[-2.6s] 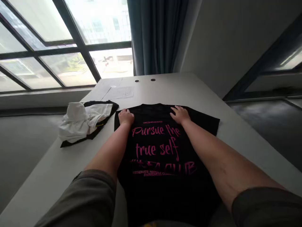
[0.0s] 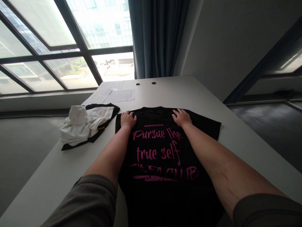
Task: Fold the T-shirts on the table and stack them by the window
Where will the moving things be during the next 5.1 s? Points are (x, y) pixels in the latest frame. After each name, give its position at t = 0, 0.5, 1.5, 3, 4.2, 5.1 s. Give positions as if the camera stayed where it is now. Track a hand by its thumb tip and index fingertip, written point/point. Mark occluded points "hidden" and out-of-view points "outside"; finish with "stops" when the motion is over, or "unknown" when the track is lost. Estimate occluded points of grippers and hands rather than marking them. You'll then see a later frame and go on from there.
right hand: (172, 114)/(173, 110) (153, 115)/(153, 109) (147, 121)/(150, 115) (218, 128)/(214, 125) (217, 130)/(217, 126) (175, 133)/(173, 124)

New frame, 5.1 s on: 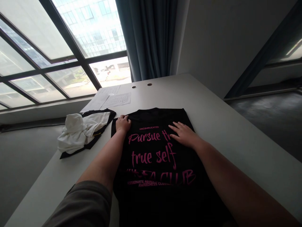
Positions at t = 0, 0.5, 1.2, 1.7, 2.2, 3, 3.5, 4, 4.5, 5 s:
black T-shirt with pink lettering: (156, 160) (156, 160) (156, 160) (156, 160) (156, 159) (158, 163) (164, 158) (166, 157) (166, 161) (166, 163)
left hand: (129, 119)/(129, 116) (129, 119)/(129, 116) (129, 120)/(128, 116) (129, 119)/(128, 116) (129, 120)/(128, 116) (120, 161)/(120, 151) (129, 156)/(128, 145) (129, 153)/(130, 143) (126, 157)/(129, 149) (138, 212)/(145, 202)
right hand: (170, 135)/(169, 125) (176, 130)/(176, 122) (175, 120)/(175, 114) (164, 132)/(162, 122) (176, 145)/(171, 135) (205, 146)/(205, 146) (212, 139)/(212, 138) (209, 142)/(209, 135) (203, 186)/(193, 171) (203, 208)/(193, 196)

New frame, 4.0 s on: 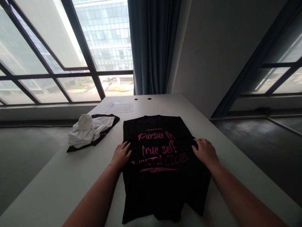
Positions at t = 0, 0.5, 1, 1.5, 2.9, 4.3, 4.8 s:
black T-shirt with pink lettering: (161, 156) (161, 157) (161, 158) (160, 160) (161, 162) (159, 161) (159, 161)
left hand: (130, 151)/(131, 143) (128, 153)/(130, 147) (137, 196)/(143, 187) (128, 185)/(133, 184) (143, 203)/(146, 205) (133, 141)/(129, 136) (134, 141)/(131, 135)
right hand: (193, 146)/(194, 140) (188, 178)/(181, 166) (187, 192)/(180, 185) (191, 213)/(189, 197) (158, 160)/(157, 147) (150, 131)/(154, 126) (148, 136)/(148, 129)

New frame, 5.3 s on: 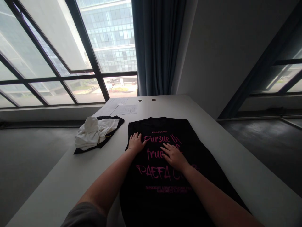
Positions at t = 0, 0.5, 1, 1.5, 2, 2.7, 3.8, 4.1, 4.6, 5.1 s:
black T-shirt with pink lettering: (167, 164) (166, 164) (165, 165) (165, 165) (165, 164) (166, 165) (168, 168) (168, 168) (169, 173) (170, 181)
left hand: (146, 140)/(141, 134) (148, 139)/(149, 133) (142, 128)/(141, 124) (146, 127)/(146, 123) (146, 134)/(142, 129) (150, 137)/(148, 131) (128, 162)/(129, 153) (130, 167)/(132, 160) outside outside
right hand: (163, 155)/(160, 148) (164, 155)/(160, 147) (164, 156)/(160, 147) (164, 156)/(160, 147) (164, 157)/(160, 148) (164, 157)/(160, 148) (204, 156)/(201, 151) (212, 163)/(209, 157) (210, 203)/(212, 206) outside/(226, 226)

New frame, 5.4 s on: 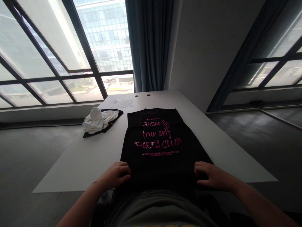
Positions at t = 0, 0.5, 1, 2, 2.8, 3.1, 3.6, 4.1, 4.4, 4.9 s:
black T-shirt with pink lettering: (159, 143) (158, 144) (158, 143) (158, 143) (156, 136) (156, 133) stops
left hand: (130, 177)/(130, 177) (132, 179)/(133, 180) (131, 129)/(130, 126) (131, 122)/(130, 118) (131, 115)/(129, 113) (128, 121)/(129, 120) (125, 158)/(125, 153) (122, 166)/(123, 167) (125, 162)/(125, 165) (152, 147)/(150, 138)
right hand: (200, 180)/(200, 178) (206, 181)/(202, 182) (186, 130)/(185, 128) (181, 121)/(179, 118) (178, 114)/(177, 112) (180, 119)/(179, 118) (193, 147)/(190, 142) (208, 164)/(205, 163) (203, 158)/(202, 160) (159, 148)/(157, 140)

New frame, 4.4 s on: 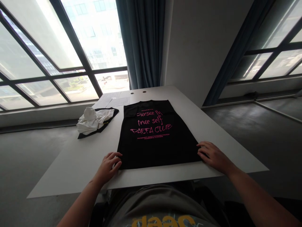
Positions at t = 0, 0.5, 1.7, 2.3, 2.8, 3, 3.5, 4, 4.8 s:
left hand: (121, 161)/(122, 164) (148, 145)/(146, 136) (130, 123)/(127, 120) (130, 124)/(126, 121) (124, 137)/(121, 132) (123, 141)/(120, 134) (120, 147)/(119, 145) stops
right hand: (199, 153)/(197, 154) (155, 145)/(154, 137) (175, 142)/(175, 135) (175, 142)/(175, 135) (175, 142)/(175, 135) (175, 142)/(175, 135) (175, 142)/(175, 135) (175, 142)/(175, 135) (138, 141)/(140, 132)

